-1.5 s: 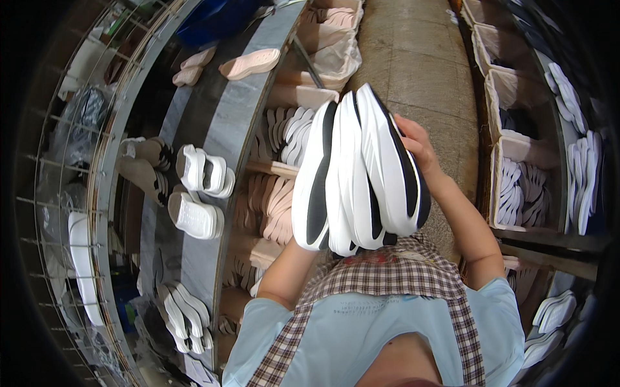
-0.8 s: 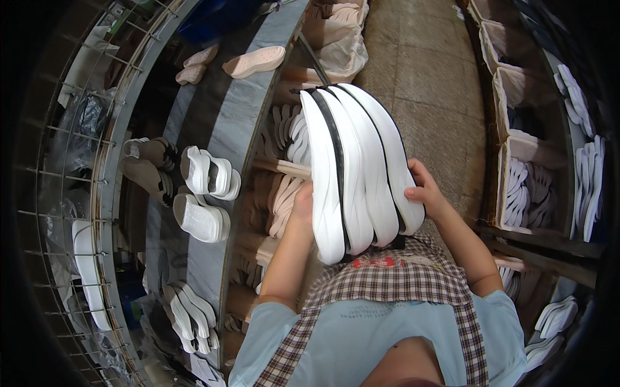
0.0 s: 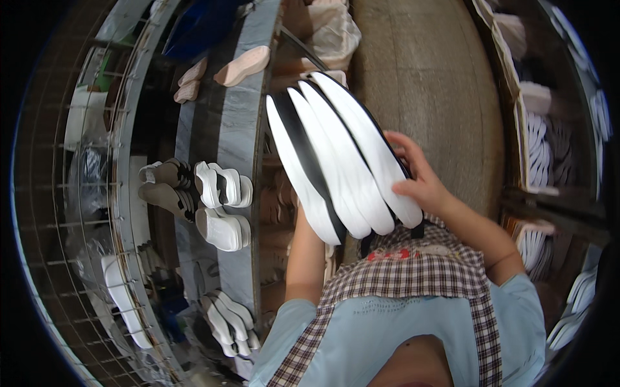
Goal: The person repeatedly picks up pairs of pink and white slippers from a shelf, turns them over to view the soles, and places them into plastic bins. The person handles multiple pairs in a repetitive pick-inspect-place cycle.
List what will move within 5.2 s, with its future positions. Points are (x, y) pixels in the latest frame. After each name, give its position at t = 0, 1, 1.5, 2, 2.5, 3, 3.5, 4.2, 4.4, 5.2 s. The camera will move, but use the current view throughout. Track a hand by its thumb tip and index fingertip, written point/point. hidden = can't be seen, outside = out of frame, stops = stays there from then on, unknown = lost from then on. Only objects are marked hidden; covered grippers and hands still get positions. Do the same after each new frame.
stack of white and black shoe soles: (356, 157) (402, 147) (382, 160) (394, 158) (378, 163) (358, 173) (359, 156) (363, 171) (365, 165) (366, 170)
white shoe sole with black tread: (302, 169) (314, 171) (321, 162) (298, 165) (347, 167) (349, 177) (319, 183) (341, 179) (334, 181) (342, 178)
left hand: (324, 159)/(345, 143) (315, 172)/(353, 149) (321, 154)/(346, 132) (302, 156)/(333, 132) (340, 154)/(334, 137) (334, 189)/(321, 162) (312, 197)/(303, 174) (335, 181)/(333, 163) (326, 183)/(327, 166) (335, 175)/(342, 162)
right hand: (393, 189)/(390, 140) (439, 154)/(407, 146) (419, 157)/(388, 148) (429, 155)/(398, 154) (404, 153)/(380, 149) (370, 154)/(350, 166) (376, 148)/(350, 150) (376, 163)/(367, 131) (385, 153)/(368, 135) (382, 157)/(377, 138)

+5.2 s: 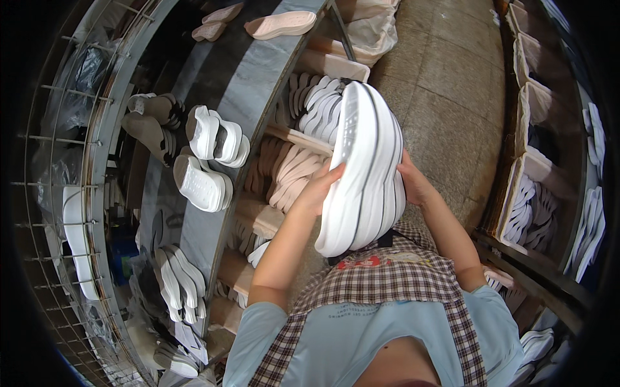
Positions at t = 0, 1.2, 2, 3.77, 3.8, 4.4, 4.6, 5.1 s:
stack of white and black shoe soles: (373, 169) (375, 169) (369, 168) (324, 347) (326, 348) (287, 316) (246, 274) (263, 239)
white shoe sole with black tread: (347, 169) (339, 179) (196, 130) hidden hidden hidden hidden hidden
left hand: (344, 164)/(351, 154) (333, 182)/(341, 164) (229, 149)/(204, 134) (287, 336)/(306, 316) (287, 341)/(307, 321) (261, 334)/(255, 320) (235, 296)/(223, 287) (251, 250)/(246, 242)
right hand: (397, 164)/(390, 143) (395, 174)/(386, 148) (395, 156)/(372, 158) (331, 328)/(327, 330) (330, 331)/(326, 332) (337, 302)/(335, 299) (337, 303)/(338, 300) (354, 312)/(355, 313)

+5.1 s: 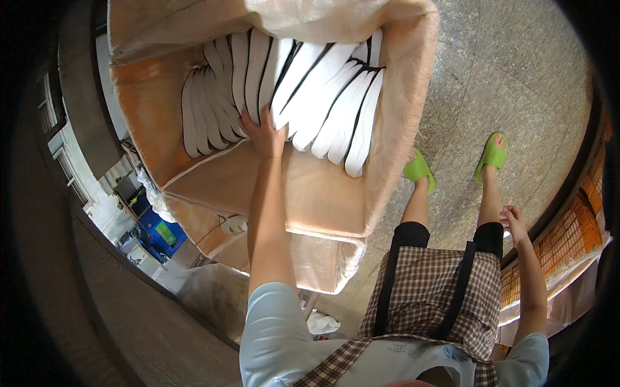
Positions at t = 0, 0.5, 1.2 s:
stack of white and black shoe soles: (302, 85) (304, 79) (272, 202)
left hand: (285, 120)/(265, 106) (300, 115)/(266, 104) (404, 313)/(414, 294)
right hand: (505, 208)/(503, 208) (469, 202)/(466, 202) (537, 227)/(535, 224)

